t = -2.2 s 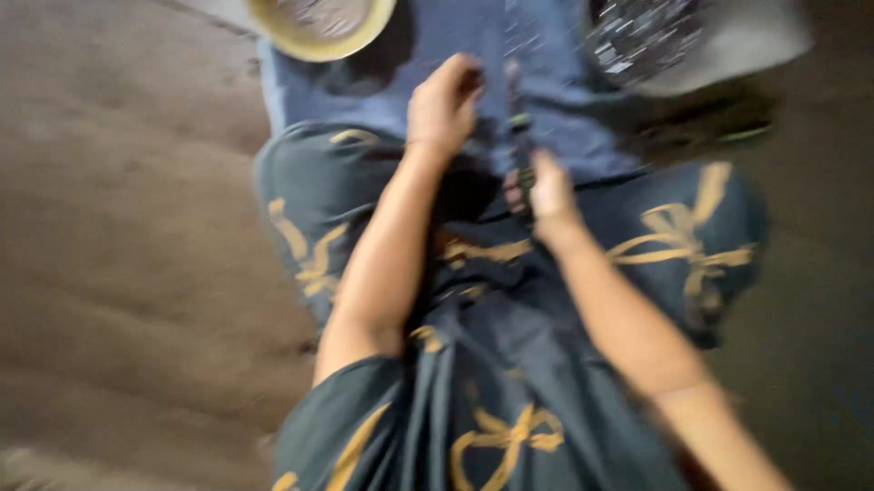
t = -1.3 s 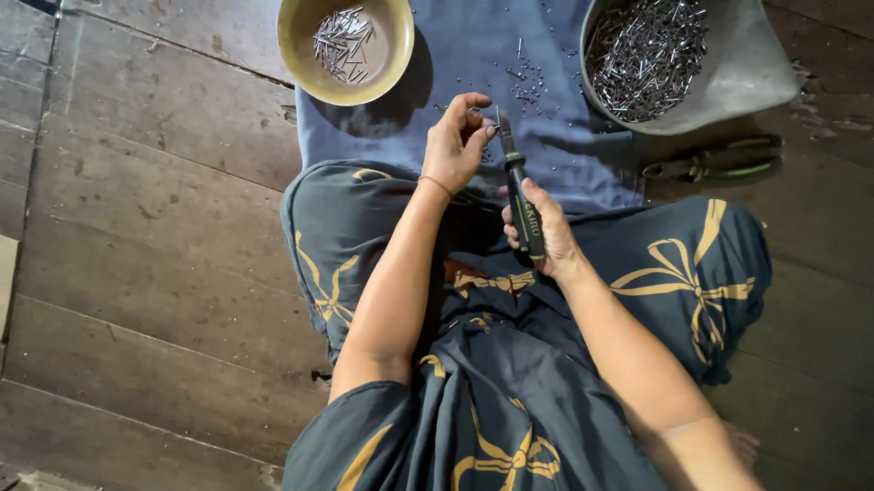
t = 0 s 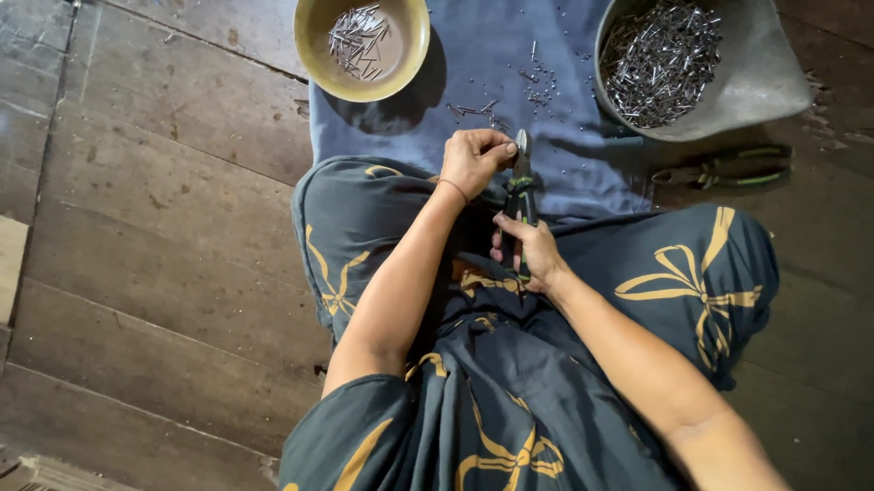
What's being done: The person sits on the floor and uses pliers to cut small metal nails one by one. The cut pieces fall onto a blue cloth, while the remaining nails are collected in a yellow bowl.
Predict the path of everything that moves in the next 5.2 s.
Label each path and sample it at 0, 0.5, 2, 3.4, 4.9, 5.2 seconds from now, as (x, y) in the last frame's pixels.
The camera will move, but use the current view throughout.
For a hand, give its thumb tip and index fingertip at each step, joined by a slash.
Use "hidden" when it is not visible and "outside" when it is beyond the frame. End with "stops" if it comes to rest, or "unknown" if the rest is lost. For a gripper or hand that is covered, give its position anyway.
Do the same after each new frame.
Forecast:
black and green cutting pliers: (520, 200) (520, 198) (529, 181) (523, 186) stops
small metal nail: (516, 147) (515, 140) (501, 124) (518, 134) (524, 139) (520, 134)
left hand: (514, 147)/(516, 147) (513, 141)/(513, 141) (500, 123)/(498, 114) (517, 131)/(512, 126) (525, 143)/(522, 132) (519, 132)/(518, 131)
right hand: (497, 216)/(495, 219) (496, 218)/(494, 221) (536, 194)/(526, 186) (539, 182)/(498, 188) (505, 204)/(500, 222) (537, 181)/(505, 215)

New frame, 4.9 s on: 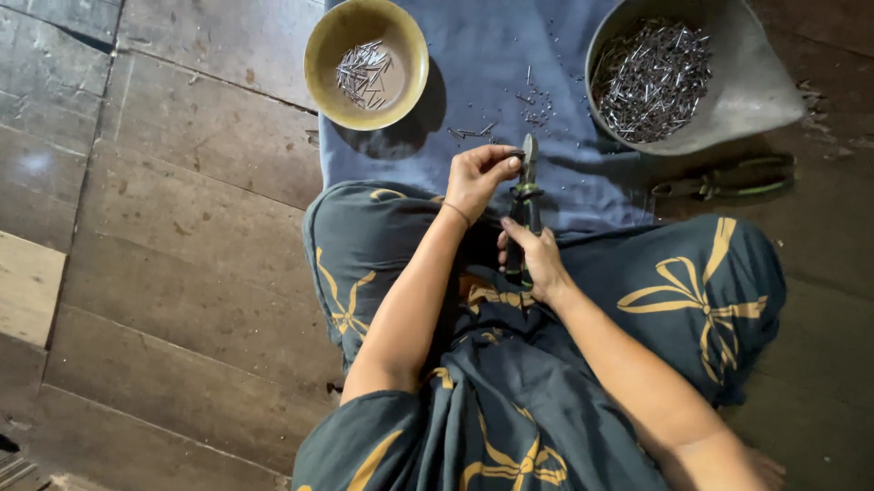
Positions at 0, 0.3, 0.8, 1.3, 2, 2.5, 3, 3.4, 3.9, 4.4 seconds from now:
black and green cutting pliers: (526, 206) (524, 204) (524, 201) (525, 204) (523, 216) (542, 200) (540, 201) (541, 191) (522, 198) (522, 197)
left hand: (522, 160)/(519, 150) (516, 150)/(515, 150) (516, 148)/(513, 145) (523, 156)/(515, 150) (516, 163)/(515, 164) (416, 106)/(387, 91) (473, 160)/(476, 159) (488, 140)/(485, 132) (494, 142)/(486, 121) (499, 152)/(498, 127)
right hand: (505, 220)/(501, 237) (535, 197)/(505, 230) (527, 216)/(505, 227) (537, 196)/(501, 207) (500, 233)/(498, 241) (517, 215)/(518, 227) (516, 214)/(519, 226) (551, 202)/(528, 201) (530, 209)/(528, 201) (537, 194)/(524, 198)

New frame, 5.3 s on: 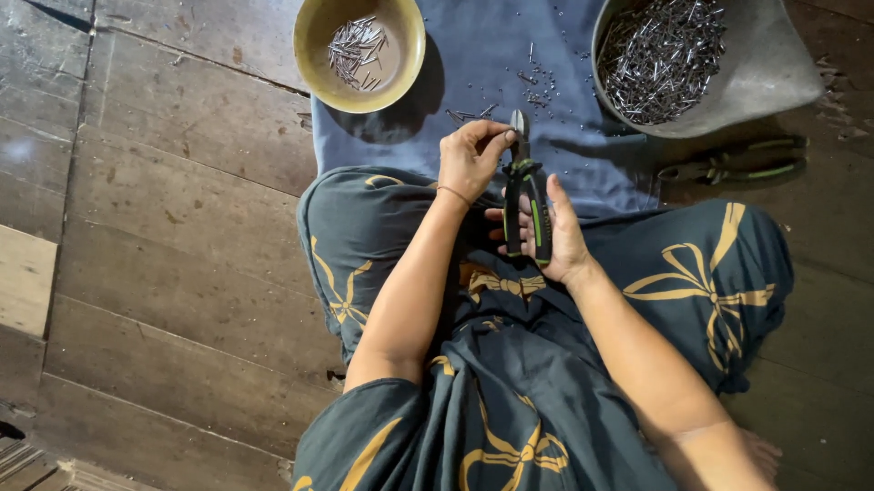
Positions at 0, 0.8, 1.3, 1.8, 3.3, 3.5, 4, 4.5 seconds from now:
black and green cutting pliers: (524, 184) (523, 194) (531, 184) (531, 185) (536, 192) (550, 183) stops
small metal nail: (513, 134) (516, 140) (510, 138) (516, 130) (442, 96) hidden hidden hidden
left hand: (512, 132)/(510, 127) (513, 138)/(516, 141) (514, 135)/(516, 132) (517, 134)/(515, 126) (443, 97)/(448, 111) (435, 101)/(427, 85) (477, 164)/(475, 154) (495, 147)/(491, 130)
right hand: (557, 177)/(498, 192) (500, 215)/(500, 216) (538, 206)/(544, 181) (548, 182)/(511, 194) (512, 207)/(512, 214) (525, 198)/(524, 204) (520, 201)/(521, 216) (522, 203)/(521, 208)

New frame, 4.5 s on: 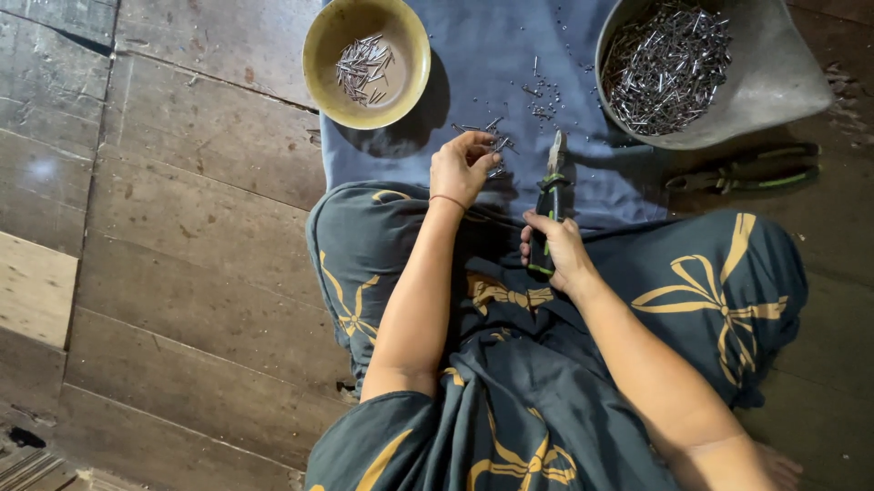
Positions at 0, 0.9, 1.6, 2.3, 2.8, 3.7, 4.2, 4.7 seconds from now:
black and green cutting pliers: (550, 199) (548, 196) (525, 201) (534, 197) stops
small metal nail: (498, 147) (492, 125) (494, 139) (510, 151) (516, 145) stops
left hand: (498, 159)/(494, 142) (492, 143)/(496, 136) (493, 142)/(496, 133) (513, 158)/(509, 135) (516, 148)/(515, 141) (513, 147)/(515, 141) (522, 155)/(523, 137) (519, 144)/(522, 137)
right hand: (526, 214)/(526, 219) (552, 191)/(529, 210) (528, 213)/(529, 201) (549, 193)/(515, 206) (545, 195)/(515, 210) (550, 196)/(514, 209) (551, 194)/(516, 210) (538, 209)/(515, 221)

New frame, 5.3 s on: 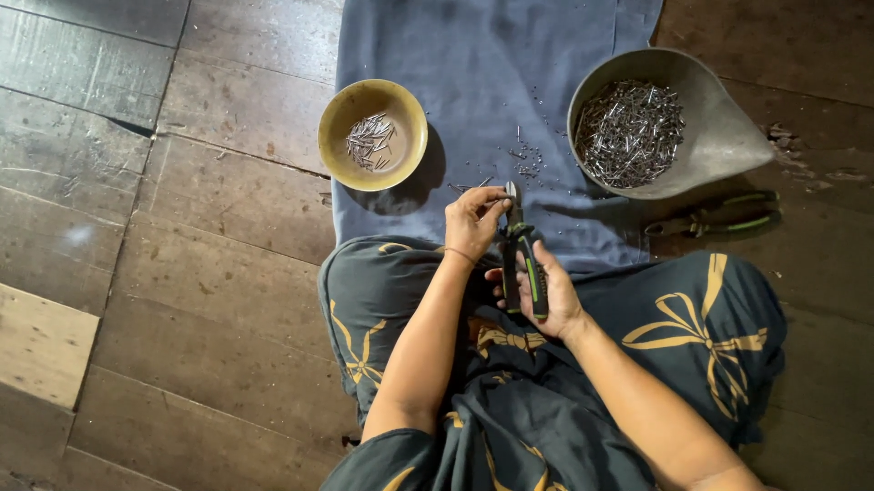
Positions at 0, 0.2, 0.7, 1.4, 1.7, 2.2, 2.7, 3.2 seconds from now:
small metal nail: (508, 200) (508, 200) (507, 199) (503, 197) (494, 189) (489, 192) (504, 198) (507, 201)
left hand: (507, 201)/(505, 195) (506, 200)/(504, 194) (507, 199)/(504, 195) (503, 199)/(502, 194) (493, 193)/(488, 191) (488, 193)/(488, 190) (504, 200)/(501, 197) (505, 202)/(503, 199)
right hand: (535, 238)/(503, 257) (521, 249)/(505, 266) (526, 256)/(505, 261) (524, 247)/(519, 235) (523, 249)/(518, 241) (517, 256)/(515, 249) (533, 245)/(519, 254) (531, 241)/(498, 255)

